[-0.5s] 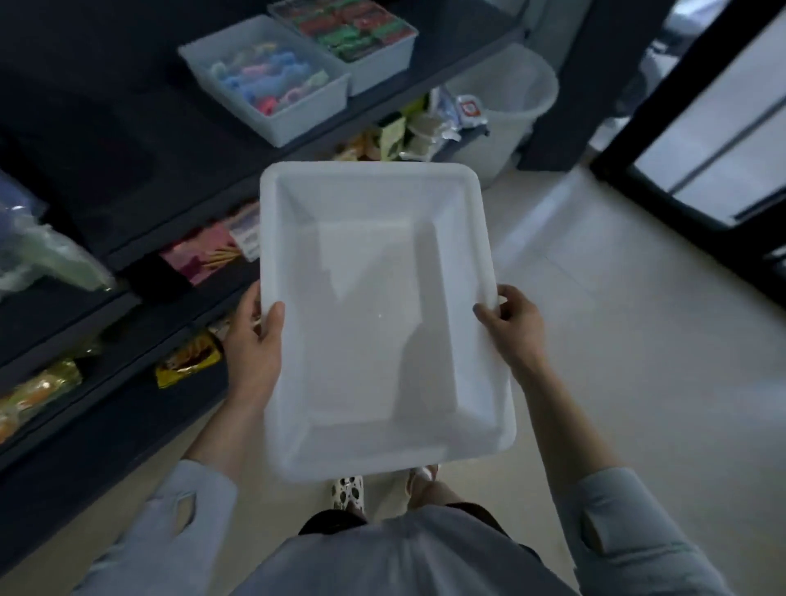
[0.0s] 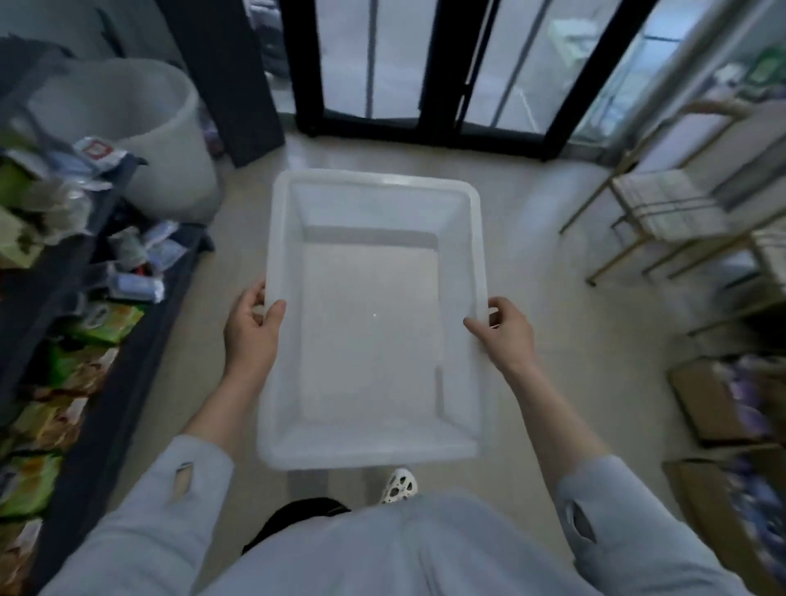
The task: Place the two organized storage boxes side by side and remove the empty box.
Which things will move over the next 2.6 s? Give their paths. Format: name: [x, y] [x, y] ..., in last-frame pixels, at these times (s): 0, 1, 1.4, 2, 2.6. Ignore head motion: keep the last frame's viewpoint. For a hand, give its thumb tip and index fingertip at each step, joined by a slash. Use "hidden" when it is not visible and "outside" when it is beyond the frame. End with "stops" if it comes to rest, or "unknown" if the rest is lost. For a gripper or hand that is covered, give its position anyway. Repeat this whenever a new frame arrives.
empty white plastic storage box: [372, 320] [767, 201] outside outside outside
left hand: [281, 305]/[270, 284] [722, 153]/[723, 145] outside outside outside
right hand: [467, 322]/[477, 312] outside outside outside outside

